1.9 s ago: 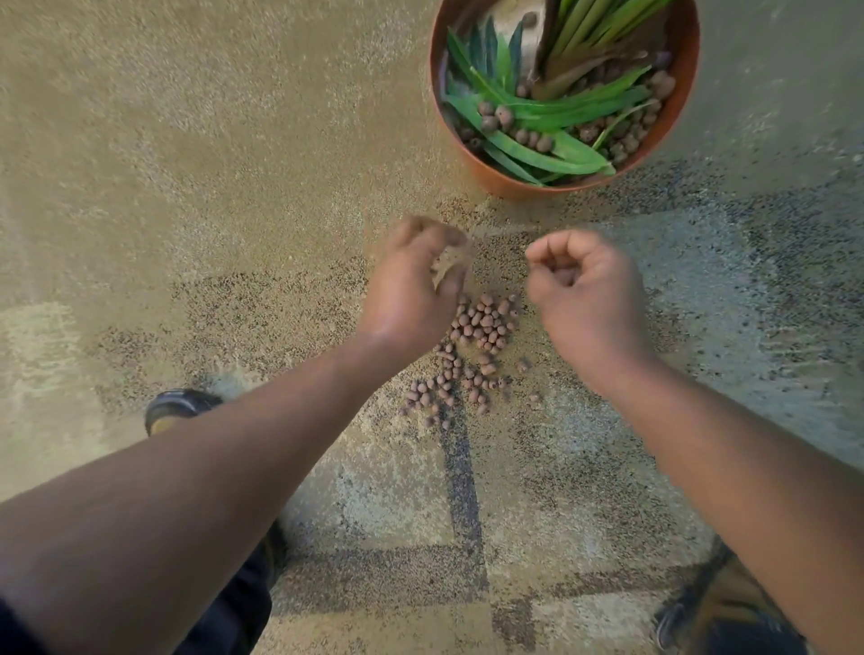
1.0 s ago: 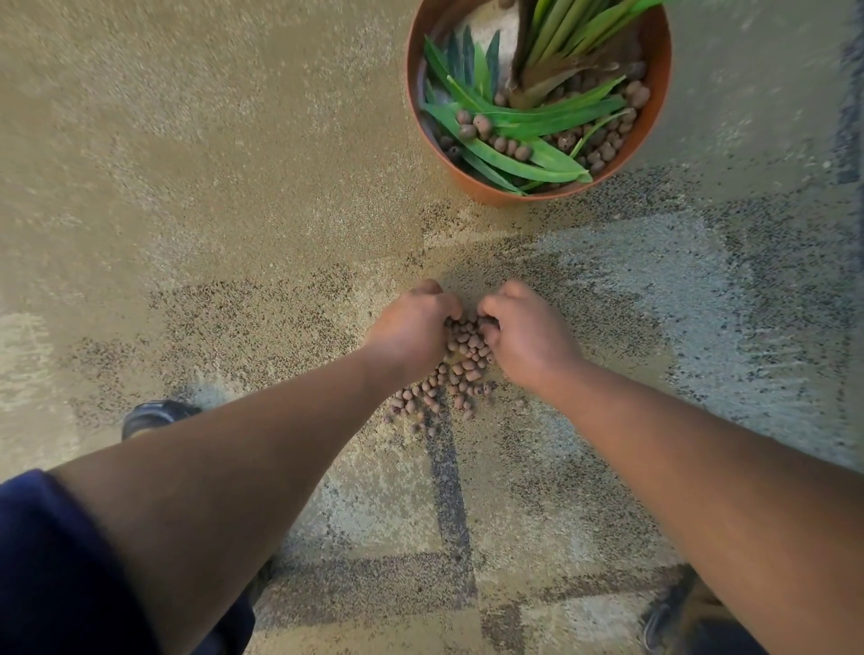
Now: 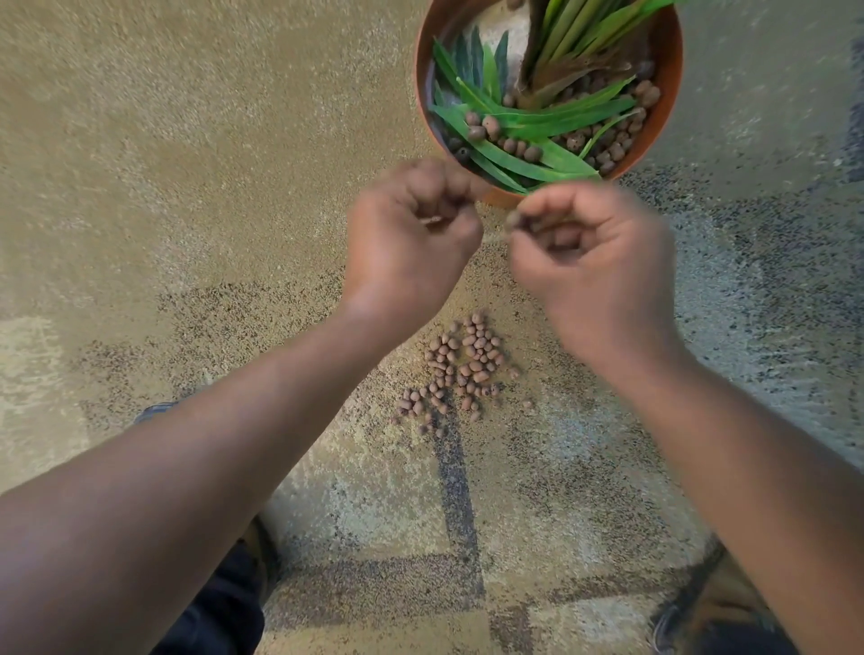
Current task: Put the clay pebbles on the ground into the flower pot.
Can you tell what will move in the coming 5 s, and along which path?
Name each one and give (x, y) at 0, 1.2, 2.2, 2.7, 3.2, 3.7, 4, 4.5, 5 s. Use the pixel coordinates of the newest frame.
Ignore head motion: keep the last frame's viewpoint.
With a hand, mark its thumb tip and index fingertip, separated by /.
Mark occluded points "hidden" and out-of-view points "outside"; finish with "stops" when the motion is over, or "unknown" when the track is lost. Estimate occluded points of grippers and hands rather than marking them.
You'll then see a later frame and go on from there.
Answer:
handful of brown clay pebbles: hidden hidden hidden (453, 349) (507, 148) hidden hidden hidden hidden
handful of brown clay pebbles: hidden hidden hidden (508, 367) (568, 172) hidden hidden hidden hidden
left hand: (461, 216)/(473, 209) (428, 358)/(445, 323) (448, 354)/(456, 339) (449, 350)/(459, 338) (509, 169)/(516, 141) (454, 231)/(456, 202) (457, 332)/(486, 307) (469, 348)/(481, 329) (469, 352)/(485, 333)
right hand: (516, 240)/(517, 218) (509, 410)/(519, 369) (498, 375)/(506, 346) (508, 371)/(506, 369) (539, 180)/(550, 152) (514, 277)/(504, 268) (491, 355)/(491, 320) (486, 356)/(484, 344) (496, 362)/(496, 346)

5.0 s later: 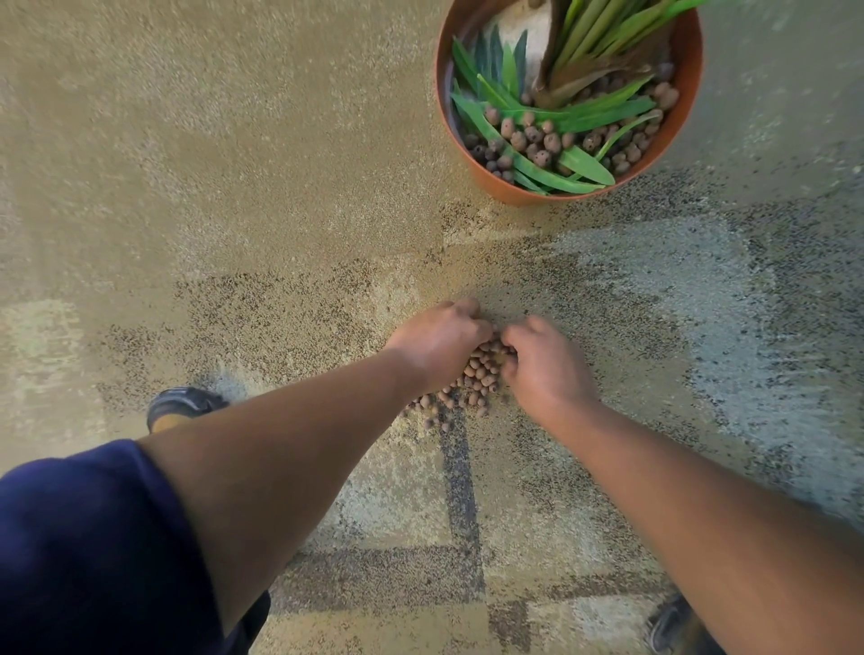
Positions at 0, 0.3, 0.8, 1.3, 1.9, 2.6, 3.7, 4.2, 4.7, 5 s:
pile of brown clay pebbles: (473, 378) (463, 382) (463, 382) (463, 382) (468, 383) (468, 382) (458, 387) (472, 389) (472, 393) (464, 407)
handful of brown clay pebbles: hidden (473, 335) (502, 138) hidden hidden hidden hidden hidden hidden hidden
handful of brown clay pebbles: hidden (518, 356) (565, 186) hidden hidden hidden hidden hidden hidden hidden
left hand: (477, 348)/(494, 330) (470, 330)/(474, 336) (512, 142)/(521, 129) (456, 263)/(460, 255) (451, 347)/(469, 342) (444, 350)/(462, 348) (442, 342)/(464, 327) (449, 373)/(465, 357) (449, 371)/(463, 360) (447, 369)/(460, 369)
right hand: (504, 359)/(505, 343) (514, 359)/(517, 360) (551, 186)/(557, 178) (521, 301)/(514, 281) (487, 359)/(480, 341) (498, 356)/(493, 350) (531, 337)/(527, 304) (492, 395)/(491, 369) (502, 392)/(500, 388) (522, 384)/(510, 393)

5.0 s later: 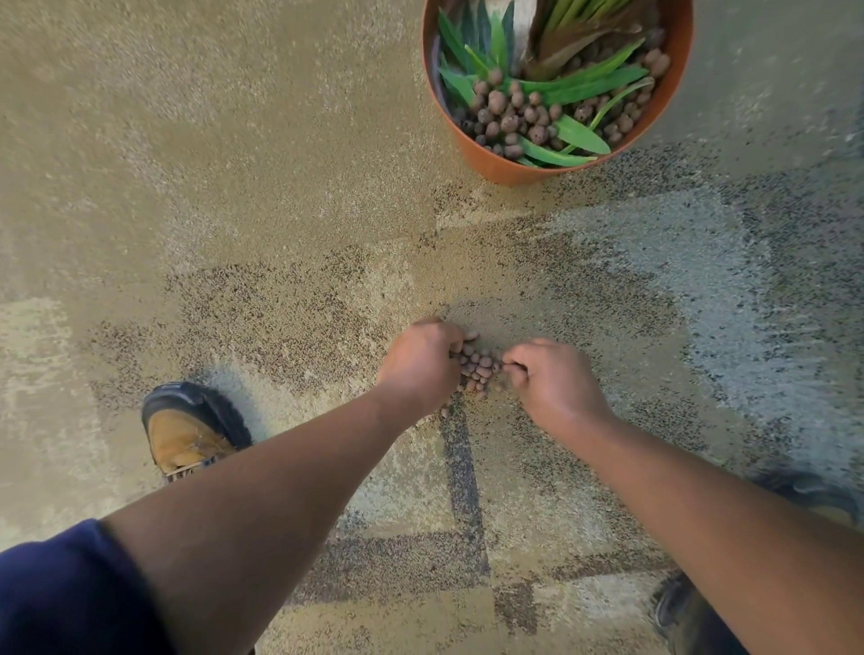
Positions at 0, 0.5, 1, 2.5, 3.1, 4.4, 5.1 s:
pile of brown clay pebbles: (474, 367) (474, 367) (474, 367) (474, 367) (474, 367) (453, 379) (456, 380)
handful of brown clay pebbles: (456, 351) (468, 165) hidden hidden hidden hidden hidden
handful of brown clay pebbles: (513, 367) (611, 179) hidden hidden hidden hidden hidden
handful of brown clay pebbles: hidden hidden hidden (446, 339) (473, 246) hidden hidden
handful of brown clay pebbles: hidden hidden hidden (484, 358) (547, 258) hidden hidden
handful of brown clay pebbles: hidden hidden hidden hidden hidden (422, 380) (428, 343)
handful of brown clay pebbles: hidden hidden hidden hidden hidden (488, 380) (510, 359)
left hand: (444, 353)/(457, 353) (506, 153)/(505, 145) (467, 222)/(473, 219) (422, 337)/(451, 330) (482, 244)/(502, 222) (417, 385)/(427, 363) (434, 341)/(446, 328)
right hand: (521, 366)/(509, 375) (561, 139)/(563, 129) (537, 245)/(529, 229) (490, 363)/(487, 350) (527, 252)/(526, 228) (492, 392)/(487, 368) (500, 364)/(495, 359)

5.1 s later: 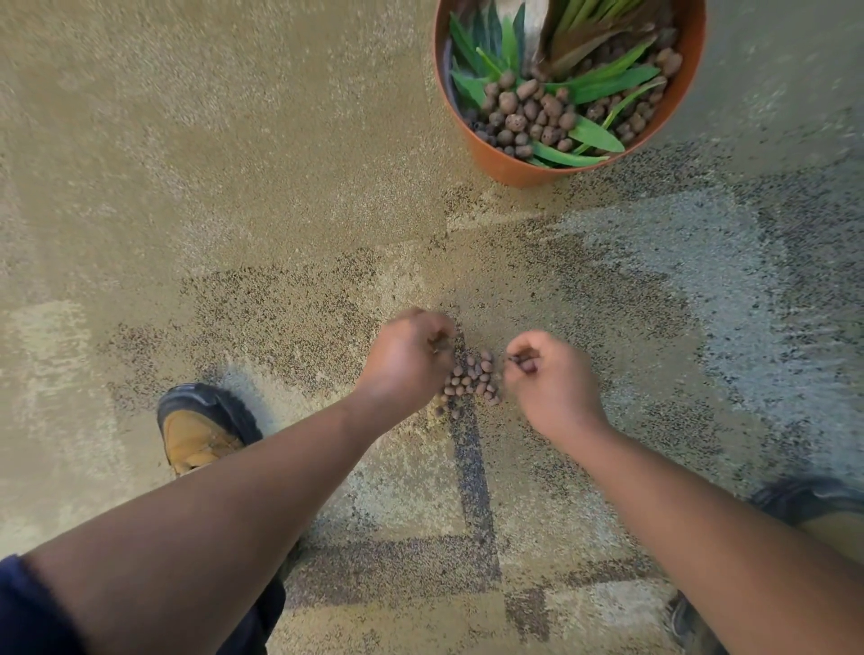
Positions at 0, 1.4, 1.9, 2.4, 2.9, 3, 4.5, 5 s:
left hand: (444, 343)/(457, 329) (504, 203)/(505, 162) (452, 417)/(444, 363) (446, 381)/(455, 369) (445, 382)/(462, 365) (447, 384)/(465, 365) (496, 171)/(495, 152) (458, 411)/(456, 352)
right hand: (511, 365)/(507, 360) (550, 196)/(538, 183) (481, 388)/(484, 350) (487, 381)/(484, 372) (492, 385)/(485, 364) (492, 385)/(485, 366) (563, 186)/(556, 171) (490, 408)/(491, 383)

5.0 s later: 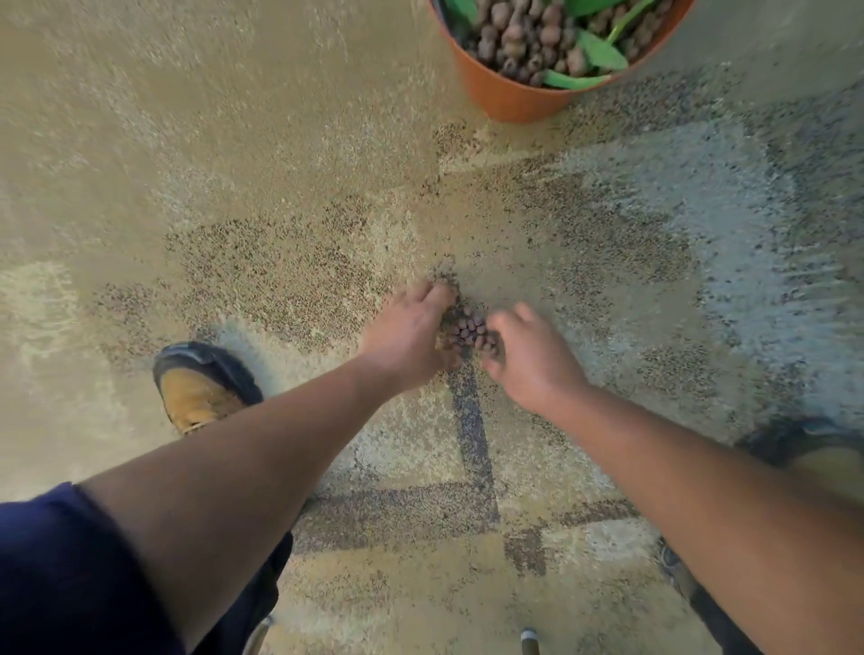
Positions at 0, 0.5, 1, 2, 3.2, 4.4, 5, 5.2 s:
pile of brown clay pebbles: (470, 334) (475, 332) (468, 335) (456, 341) (448, 358) (454, 363) stops
handful of brown clay pebbles: hidden hidden (452, 324) (505, 33) hidden hidden hidden hidden
handful of brown clay pebbles: hidden hidden (479, 334) (576, 37) hidden hidden hidden hidden
left hand: (455, 361)/(452, 303) (473, 333)/(480, 328) (455, 316)/(469, 316) (519, 49)/outside (438, 357)/(446, 343) (497, 105)/(502, 95) (477, 324)/(484, 274) (465, 410)/(475, 326)
right hand: (487, 358)/(488, 333) (482, 337)/(484, 330) (482, 340)/(481, 324) (557, 44)/(590, 10) (467, 361)/(464, 346) (553, 88)/(554, 87) (550, 286)/(549, 268) (564, 366)/(583, 327)

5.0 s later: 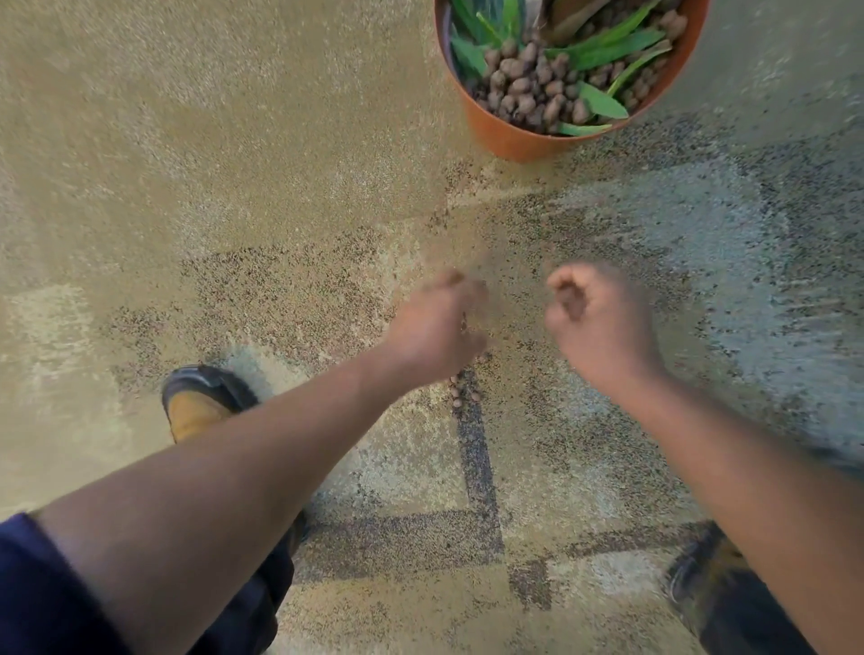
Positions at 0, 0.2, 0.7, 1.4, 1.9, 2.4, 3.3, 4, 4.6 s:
pile of brown clay pebbles: (463, 390) (466, 392) (471, 396) (478, 401) hidden hidden hidden hidden hidden
handful of brown clay pebbles: hidden hidden hidden hidden (481, 364) (522, 73) hidden hidden hidden
handful of brown clay pebbles: hidden hidden hidden hidden (508, 358) (590, 86) hidden hidden hidden
left hand: (484, 352)/(490, 302) (471, 437)/(480, 352) (463, 405)/(481, 395) (468, 399)/(483, 393) (473, 355)/(490, 363) (515, 82)/(525, 61) (462, 419)/(464, 401) (476, 418)/(470, 403) (455, 456)/(447, 462)
right hand: (555, 315)/(554, 298) (569, 393)/(586, 355) (571, 404)/(556, 400) (476, 402)/(481, 393) (499, 363)/(497, 362) (584, 78)/(598, 52) (473, 408)/(472, 394) (525, 388)/(542, 351) (487, 461)/(479, 420)

